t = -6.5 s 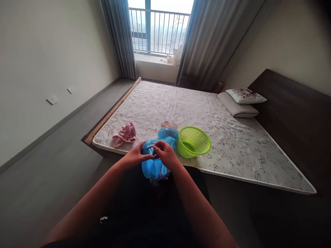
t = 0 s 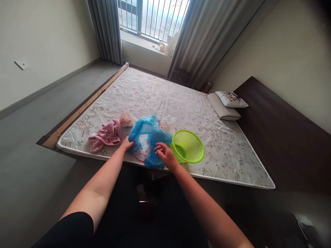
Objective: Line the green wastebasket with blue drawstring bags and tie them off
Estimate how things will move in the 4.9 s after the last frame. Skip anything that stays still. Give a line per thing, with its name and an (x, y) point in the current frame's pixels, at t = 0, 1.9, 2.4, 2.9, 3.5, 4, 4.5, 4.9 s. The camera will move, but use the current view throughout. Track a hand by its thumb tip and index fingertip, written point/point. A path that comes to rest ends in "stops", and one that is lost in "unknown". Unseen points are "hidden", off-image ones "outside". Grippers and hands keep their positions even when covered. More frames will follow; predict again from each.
green plastic wastebasket: (188, 147) hidden (175, 151) (187, 147) (187, 147) (180, 141) (181, 137) (181, 137)
blue drawstring bag: (157, 148) (157, 148) (157, 148) (157, 148) (159, 147) (150, 137) (154, 137) (157, 137)

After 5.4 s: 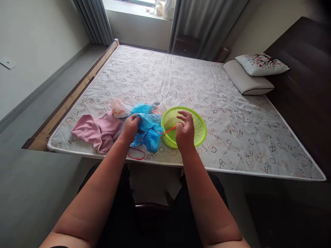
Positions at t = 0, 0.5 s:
right hand: (176, 123)/(175, 114) (165, 126)/(163, 126)

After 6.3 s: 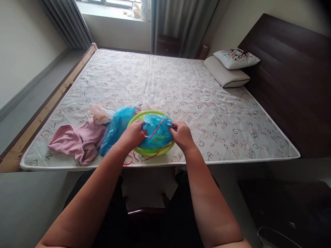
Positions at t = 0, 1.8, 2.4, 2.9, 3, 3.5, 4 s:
blue drawstring bag: (156, 132) (154, 134) (149, 136) (149, 136) (149, 137) (153, 136) (151, 133)
left hand: (146, 131)/(146, 131) (117, 119)/(117, 117) (132, 124)/(131, 121) (131, 127)/(131, 124) (134, 128)/(135, 125) (132, 135)/(132, 125) (120, 122)/(122, 120)
right hand: (170, 128)/(169, 129) (181, 125)/(185, 124) (163, 128)/(164, 118) (169, 125)/(167, 120) (164, 126)/(163, 116) (177, 116)/(175, 117) (180, 117)/(181, 124)

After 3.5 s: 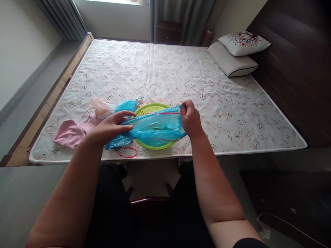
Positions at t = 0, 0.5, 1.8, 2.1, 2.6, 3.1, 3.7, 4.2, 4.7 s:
green plastic wastebasket: (155, 127) (155, 127) (155, 127) (155, 127) (150, 140) (152, 145) (155, 142) (157, 142) (156, 139)
blue drawstring bag: (157, 127) (155, 125) (153, 130) (154, 128) (152, 139) (153, 144) (156, 141) (157, 141) (157, 138)
left hand: (135, 127)/(135, 117) (123, 115)/(124, 113) (128, 122)/(123, 121) (128, 116)/(126, 115) (131, 122)/(132, 120) (135, 138)/(138, 132) (141, 128)/(141, 124) (141, 133)/(143, 130) (140, 133)/(140, 129)
right hand: (181, 106)/(179, 107) (184, 108)/(186, 115) (181, 114)/(185, 119) (179, 113)/(181, 113) (169, 121)/(170, 121) (166, 123)/(170, 122) (174, 115)/(175, 116) (169, 122)/(175, 121) (173, 123)/(173, 120)

